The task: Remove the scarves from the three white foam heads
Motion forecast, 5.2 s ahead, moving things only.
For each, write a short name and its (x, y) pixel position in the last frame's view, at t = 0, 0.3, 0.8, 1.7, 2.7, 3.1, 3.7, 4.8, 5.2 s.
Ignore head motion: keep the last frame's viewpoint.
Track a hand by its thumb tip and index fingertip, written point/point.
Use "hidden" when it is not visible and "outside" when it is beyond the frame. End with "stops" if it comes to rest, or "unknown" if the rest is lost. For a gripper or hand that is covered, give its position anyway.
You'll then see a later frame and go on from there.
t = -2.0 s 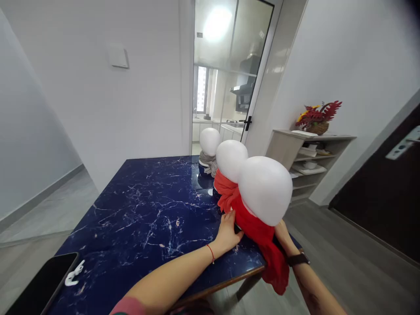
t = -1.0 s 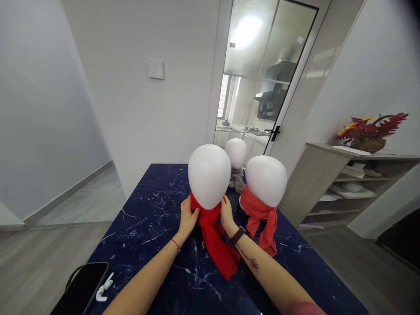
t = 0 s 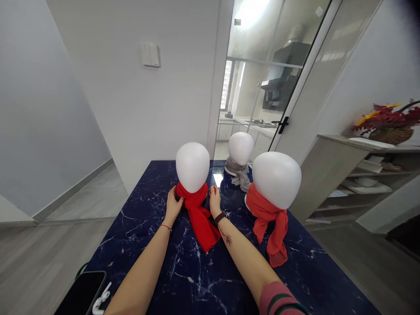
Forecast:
left hand: (181, 196)/(177, 187) (185, 202)/(184, 201) (188, 206)/(187, 204) (185, 204)/(184, 200) (189, 207)/(190, 204) (171, 205)/(173, 199) (168, 198)/(178, 195) (174, 207)/(180, 201) (183, 202)/(181, 199)
right hand: (212, 187)/(210, 186) (207, 194)/(207, 197) (200, 203)/(204, 198) (200, 204)/(203, 198) (200, 202)/(202, 196) (201, 201)/(201, 202) (205, 201)/(206, 201) (221, 198)/(219, 194) (219, 194)/(221, 193)

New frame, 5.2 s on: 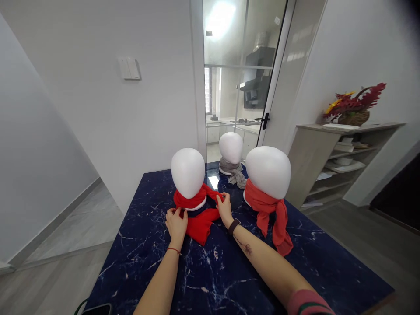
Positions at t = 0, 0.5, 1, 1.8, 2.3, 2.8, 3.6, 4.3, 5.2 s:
bright red scarf: (199, 219) (200, 216) (192, 209) (214, 197) (190, 208) (228, 204) (209, 221) (208, 220) (190, 192)
left hand: (184, 210)/(182, 207) (189, 210)/(182, 206) (188, 211)/(183, 207) (189, 211)/(184, 208) (186, 212)/(185, 209) (184, 213)/(185, 205) (186, 205)/(180, 196) (198, 188)/(186, 182) unknown
right hand: (218, 195)/(220, 195) (218, 200)/(215, 196) (199, 142)/(200, 142) (222, 205)/(226, 192) (193, 143)/(193, 145) (216, 168)/(214, 166) (216, 202)/(214, 196) (217, 203)/(213, 198) (193, 185)/(190, 181)

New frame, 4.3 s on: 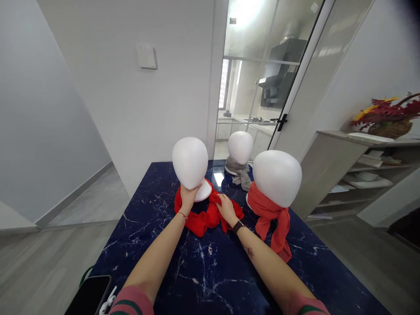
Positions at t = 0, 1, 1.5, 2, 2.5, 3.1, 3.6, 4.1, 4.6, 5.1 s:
white foam head: (191, 166) hidden hidden (155, 155) stops
white foam head: (276, 179) (276, 179) (276, 179) (276, 179) (276, 179) (275, 178) (240, 183) (196, 180) stops
bright red scarf: (207, 216) (192, 185) (176, 181) stops
coral orange scarf: (270, 214) (270, 214) (270, 214) (270, 214) (263, 208) (266, 211) (234, 217) (205, 216) stops
right hand: (218, 201)/(215, 195) (196, 180)/(194, 176) (199, 226)/(192, 215) (221, 225)/(216, 223) (278, 209)/(279, 204) (286, 205)/(282, 209) (251, 209)/(248, 205) (213, 204)/(211, 202) (214, 208)/(213, 211) (214, 209)/(215, 211)

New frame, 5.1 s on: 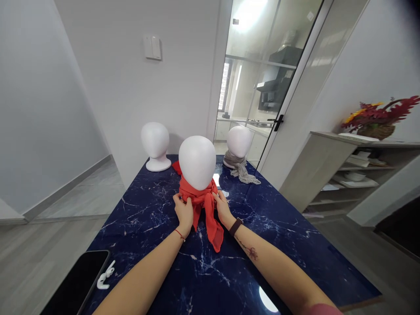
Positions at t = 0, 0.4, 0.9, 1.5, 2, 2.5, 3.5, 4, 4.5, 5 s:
white foam head: (198, 164) (198, 164) (198, 164) (198, 164) (198, 164) (198, 164) (191, 160) (136, 148) (141, 163) (142, 161)
coral orange scarf: (203, 203) (202, 200) (201, 202) (202, 202) (202, 200) (208, 204) (218, 210) (222, 194) (192, 198) (191, 187)
left hand: (188, 198)/(183, 195) (176, 197)/(172, 197) (174, 192)/(171, 191) (188, 198)/(182, 187) (195, 199)/(184, 187) (196, 198)/(186, 189) (201, 180)/(192, 174) (156, 171)/(147, 164) (154, 181)/(140, 177) (154, 193)/(134, 192)
right hand: (212, 193)/(213, 195) (219, 189)/(221, 192) (237, 182)/(237, 187) (233, 185)/(234, 183) (217, 139)/(215, 140) (234, 144)/(230, 150) (223, 200)/(219, 197) (255, 183)/(256, 177) (184, 207)/(186, 197) (184, 196)/(187, 183)

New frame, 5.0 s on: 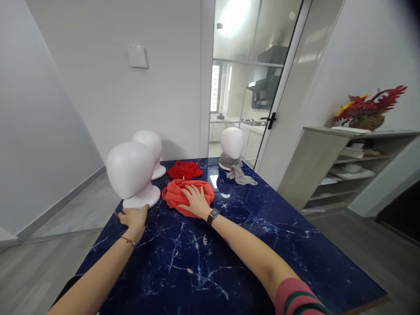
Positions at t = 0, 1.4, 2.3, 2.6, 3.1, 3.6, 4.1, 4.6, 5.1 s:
white foam head: (232, 144) (230, 146) (226, 176) stops
gray scarf: (235, 168) (228, 167) (215, 213) (216, 215) (215, 214) (218, 209) (214, 210) (220, 216) (214, 206)
left hand: (148, 204)/(127, 205) (207, 202)/(203, 194) (204, 214)/(212, 208) (208, 219)/(215, 210) (199, 209)/(205, 204) (213, 219)/(217, 214) (197, 205)/(201, 205) (209, 215)/(216, 213) (185, 203)/(188, 203)
right hand: (178, 206)/(181, 191) (228, 171)/(230, 170) (216, 224)/(217, 217) (214, 222)/(213, 209) (222, 218)/(222, 220) (218, 221)/(213, 217) (220, 225)/(220, 224) (229, 216)/(222, 213) (265, 200)/(258, 198)

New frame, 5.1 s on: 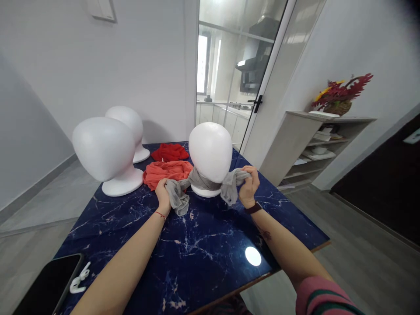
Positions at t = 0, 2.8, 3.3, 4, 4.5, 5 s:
white foam head: (211, 156) (211, 156) (211, 156) (184, 144) (95, 189) (87, 200)
gray scarf: (200, 183) (203, 174) (242, 197) (251, 187) (196, 206) (183, 212)
left hand: (171, 184)/(174, 184) (196, 191)/(197, 189) (210, 184)/(192, 165) (196, 186)/(182, 167) (126, 224)/(112, 200) (118, 230)/(106, 210)
right hand: (248, 176)/(242, 174) (211, 143)/(207, 141) (227, 197)/(231, 181) (265, 180)/(268, 176) (194, 213)/(190, 194) (185, 222)/(181, 208)

